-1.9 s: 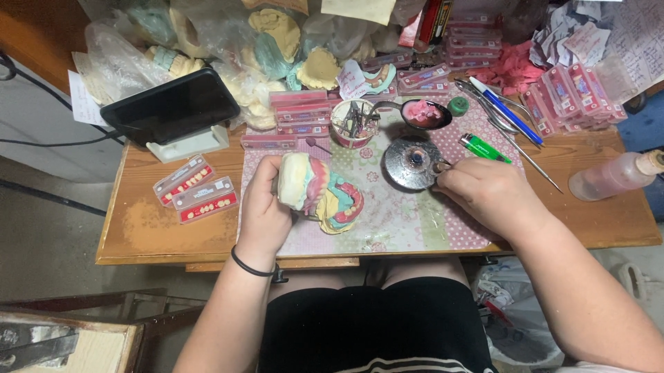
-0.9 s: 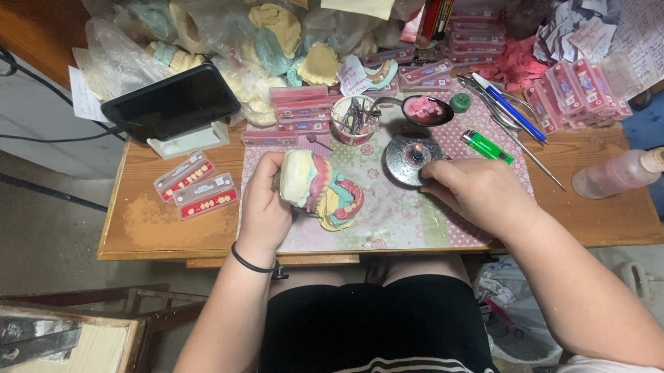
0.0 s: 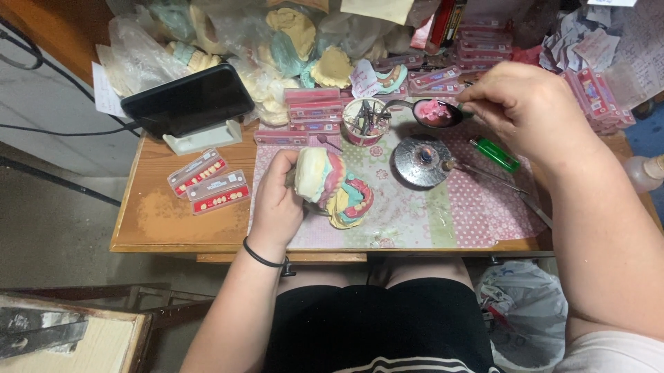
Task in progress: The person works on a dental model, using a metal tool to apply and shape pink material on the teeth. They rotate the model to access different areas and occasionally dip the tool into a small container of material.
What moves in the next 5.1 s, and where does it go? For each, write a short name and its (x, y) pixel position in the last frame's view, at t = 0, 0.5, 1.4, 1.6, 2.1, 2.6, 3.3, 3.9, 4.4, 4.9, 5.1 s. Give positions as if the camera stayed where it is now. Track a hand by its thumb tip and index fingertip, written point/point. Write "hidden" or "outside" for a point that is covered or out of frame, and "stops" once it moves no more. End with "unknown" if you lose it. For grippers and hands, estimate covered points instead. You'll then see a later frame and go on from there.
dental model on hinged articulator: (331, 185) (334, 184) (328, 161) (319, 163) (331, 147) (311, 154) (314, 178) (328, 181) (340, 178) (346, 173) (348, 174)
clear case of denture teeth on red strip: (218, 192) (218, 192) (223, 185) (234, 180) (240, 174) (243, 182) (241, 198) stops
left hand: (317, 177)/(312, 163) (304, 180)/(305, 156) (295, 183)/(292, 158) (272, 184)/(271, 161) (234, 209)/(237, 194) (248, 188)/(254, 178) (285, 176)/(283, 155) (301, 175)/(312, 148) (317, 170)/(331, 151) (319, 166)/(336, 151) (320, 168)/(338, 152)
right hand: (465, 103)/(461, 96) (489, 77)/(504, 108) (185, 173)/(183, 166) (201, 175)/(196, 165) (198, 177)/(187, 164) (194, 194)/(182, 179) (360, 168)/(363, 156) (386, 203)/(384, 189) (377, 201)/(376, 194) (370, 207)/(369, 198) (372, 212)/(368, 198)

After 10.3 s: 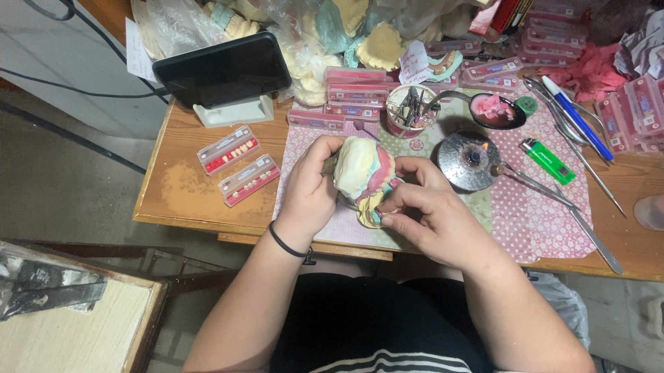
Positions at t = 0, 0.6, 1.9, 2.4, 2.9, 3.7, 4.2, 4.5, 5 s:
dental model on hinged articulator: (365, 179) (366, 179) (343, 182) (366, 169) (331, 183) (196, 290) (370, 249) (392, 246) (397, 245)
double-ended metal wax tool: (539, 186) (539, 186) (558, 191) (619, 241) (596, 233) (327, 324) (542, 189) (542, 191) (537, 188)
left hand: (339, 165)/(352, 155) (335, 167)/(352, 156) (327, 153)/(299, 128) (357, 113)/(325, 84) (318, 101)/(321, 97) (181, 205)/(177, 181) (415, 187)/(406, 161) (438, 197)/(433, 167) (443, 200)/(443, 175)
right hand: (383, 219)/(386, 212) (385, 220)/(383, 208) (561, 189)/(557, 174) (623, 212)/(597, 204) (564, 235)/(569, 235) (301, 331)/(316, 306) (537, 179)/(523, 169) (529, 181)/(516, 170) (526, 183)/(512, 170)

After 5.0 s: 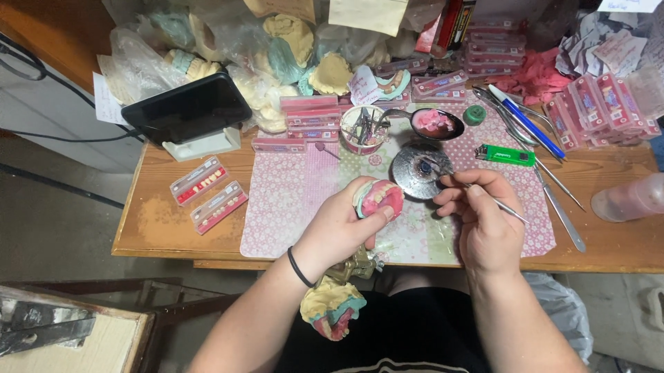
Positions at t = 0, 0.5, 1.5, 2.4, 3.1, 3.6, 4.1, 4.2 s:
double-ended metal wax tool: (478, 194) (478, 195) (473, 198) (430, 240) (434, 234) (427, 241) (414, 250) (413, 250)
left hand: (390, 212)/(391, 188) (388, 213)/(391, 193) (390, 211)/(393, 197) (382, 219)/(387, 198) (382, 218)/(390, 194) (379, 218)/(392, 194) (388, 217)/(391, 196) (388, 216)/(389, 196)
right hand: (472, 189)/(460, 178) (477, 190)/(460, 180) (473, 194)/(458, 182) (416, 231)/(403, 228) (413, 228)/(400, 231) (405, 233)/(391, 233) (395, 237)/(383, 237) (394, 239)/(380, 238)

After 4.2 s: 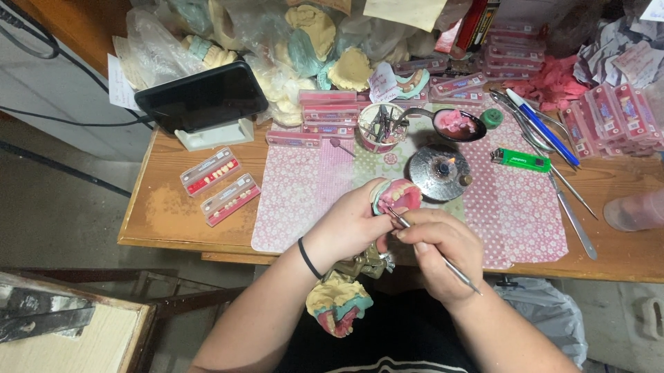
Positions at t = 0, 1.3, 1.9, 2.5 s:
double-ended metal wax tool: (435, 251) (419, 232) (563, 121) (531, 106)
right hand: (415, 239)/(400, 237) (401, 235)/(395, 227) (506, 124)/(547, 117) (484, 122)/(524, 110)

